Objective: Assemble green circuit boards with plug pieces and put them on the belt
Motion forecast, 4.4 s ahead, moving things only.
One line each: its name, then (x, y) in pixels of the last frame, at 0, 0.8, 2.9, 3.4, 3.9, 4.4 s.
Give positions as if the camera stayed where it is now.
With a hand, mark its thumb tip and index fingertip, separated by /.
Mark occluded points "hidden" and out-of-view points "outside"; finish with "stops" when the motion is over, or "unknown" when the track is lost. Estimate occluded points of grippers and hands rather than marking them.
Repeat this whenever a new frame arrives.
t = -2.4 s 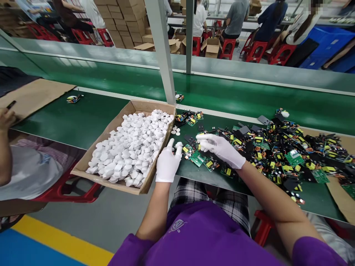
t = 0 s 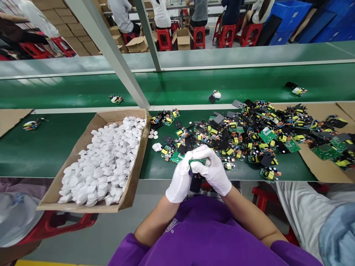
green circuit board with black plug: (197, 163) (198, 162) (197, 172) (197, 161) stops
right hand: (192, 165)/(195, 160) (200, 162)/(195, 150) (197, 177)/(191, 169) (203, 170)/(203, 145) (197, 161)/(196, 153) (202, 157)/(198, 154)

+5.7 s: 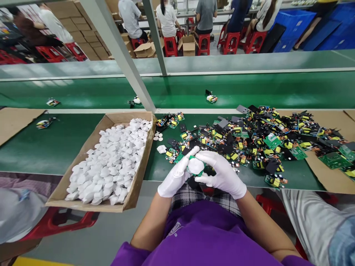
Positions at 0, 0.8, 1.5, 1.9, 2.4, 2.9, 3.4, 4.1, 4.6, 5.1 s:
green circuit board with black plug: (196, 167) (158, 175) (159, 175) (159, 167) (163, 161) (177, 159) (184, 163) (188, 161) (189, 167) (193, 159)
white pad: (195, 166) hidden hidden hidden (161, 160) (176, 159) hidden hidden hidden hidden
white pad: (161, 149) (159, 149) (162, 160) (177, 146) hidden hidden hidden hidden hidden hidden
left hand: (189, 158)/(198, 149) (160, 162)/(159, 161) (160, 160)/(162, 153) (162, 156)/(159, 150) (155, 154)/(159, 147) (173, 161)/(172, 145) (185, 156)/(186, 149) (180, 159)/(187, 151) (180, 151)/(192, 156) (189, 159)/(196, 156)
right hand: (195, 182)/(193, 156) (164, 151)/(159, 150) (164, 161)/(163, 152) (174, 144)/(175, 137) (181, 153)/(178, 146) (192, 162)/(191, 152) (189, 167)/(186, 157) (201, 161)/(199, 151) (194, 166)/(188, 160) (199, 164)/(198, 153)

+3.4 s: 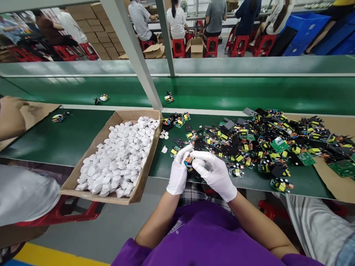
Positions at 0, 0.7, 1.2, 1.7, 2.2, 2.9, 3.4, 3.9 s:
green circuit board with black plug: (189, 160) (194, 159) (194, 165) (198, 157) (200, 160) (199, 160) (201, 162) (201, 163)
left hand: (190, 154)/(191, 147) (185, 156)/(192, 149) (185, 149)/(197, 154) (195, 157)/(201, 155) (198, 159)/(203, 159) (201, 165)/(200, 160) (196, 162)/(201, 160) (194, 159)/(198, 168)
right hand: (194, 165)/(191, 155) (206, 159)/(204, 149) (199, 164)/(193, 158) (204, 162)/(204, 151) (201, 163)/(197, 159) (201, 162)/(199, 158) (199, 166)/(200, 156) (199, 172)/(198, 153)

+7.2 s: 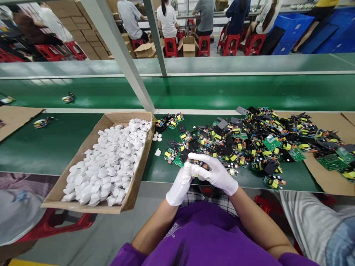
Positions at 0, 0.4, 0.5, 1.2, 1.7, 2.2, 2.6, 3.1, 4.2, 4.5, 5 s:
green circuit board with black plug: (196, 166) (198, 169) (199, 169) (202, 167) (204, 169) (206, 171) (207, 172) (198, 174) (196, 99) (166, 99) (166, 99)
white pad: hidden hidden hidden (193, 166) (196, 165) (199, 169) hidden hidden hidden (167, 99) (167, 99)
left hand: (193, 162)/(198, 175) (192, 155)/(201, 155) (192, 155)/(200, 156) (201, 162)/(199, 171) (194, 156)/(201, 163) (197, 162)/(197, 174) (197, 162)/(204, 167) (198, 163)/(199, 176) (175, 159)/(180, 156) (175, 159)/(181, 156) (168, 157)/(173, 154)
right hand: (193, 171)/(187, 156) (192, 172)/(187, 158) (191, 172)/(188, 156) (194, 170)/(194, 149) (191, 175)/(193, 151) (191, 177)/(194, 157) (197, 169)/(195, 163) (194, 178)/(189, 157) (200, 100)/(203, 97) (177, 121)/(174, 116) (173, 128)/(175, 125)

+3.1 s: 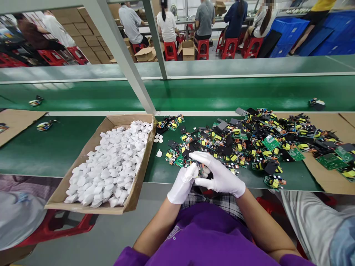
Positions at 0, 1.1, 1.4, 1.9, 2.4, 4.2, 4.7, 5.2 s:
green circuit board with black plug: (200, 169) (196, 100) (168, 100) stops
green circuit board with black plug: (173, 125) (173, 125) (173, 125) (176, 125) (161, 161) (212, 157) (220, 160) (215, 160)
white pad: (159, 154) (159, 154) (159, 154) (159, 154) hidden hidden hidden (212, 159)
left hand: (199, 163)/(200, 175) (176, 160)/(181, 157) (176, 159)/(182, 156) (169, 158)/(174, 154) (157, 164)/(159, 160) (206, 156)/(210, 155) (214, 158)/(218, 162) (212, 157)/(217, 162)
right hand: (195, 177)/(190, 156) (200, 101)/(203, 98) (177, 122)/(175, 117) (173, 129)/(176, 126) (164, 151)/(158, 147) (214, 169)/(211, 161) (218, 160)/(219, 154) (221, 168)/(218, 150)

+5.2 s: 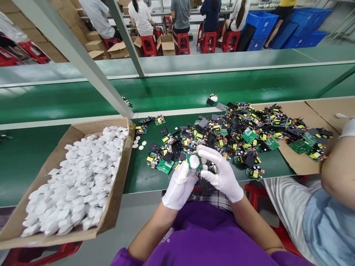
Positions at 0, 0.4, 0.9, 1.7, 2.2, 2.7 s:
green circuit board with black plug: (195, 163) (193, 161) (201, 164) (198, 174) (198, 175) (195, 177)
white pad: (194, 161) (196, 161) (197, 162) (196, 168) hidden hidden
right hand: (200, 172)/(196, 154) (195, 174)/(189, 170) (195, 171)/(196, 150) (190, 182)/(188, 167) (191, 183)/(190, 170) (194, 181)/(187, 176)

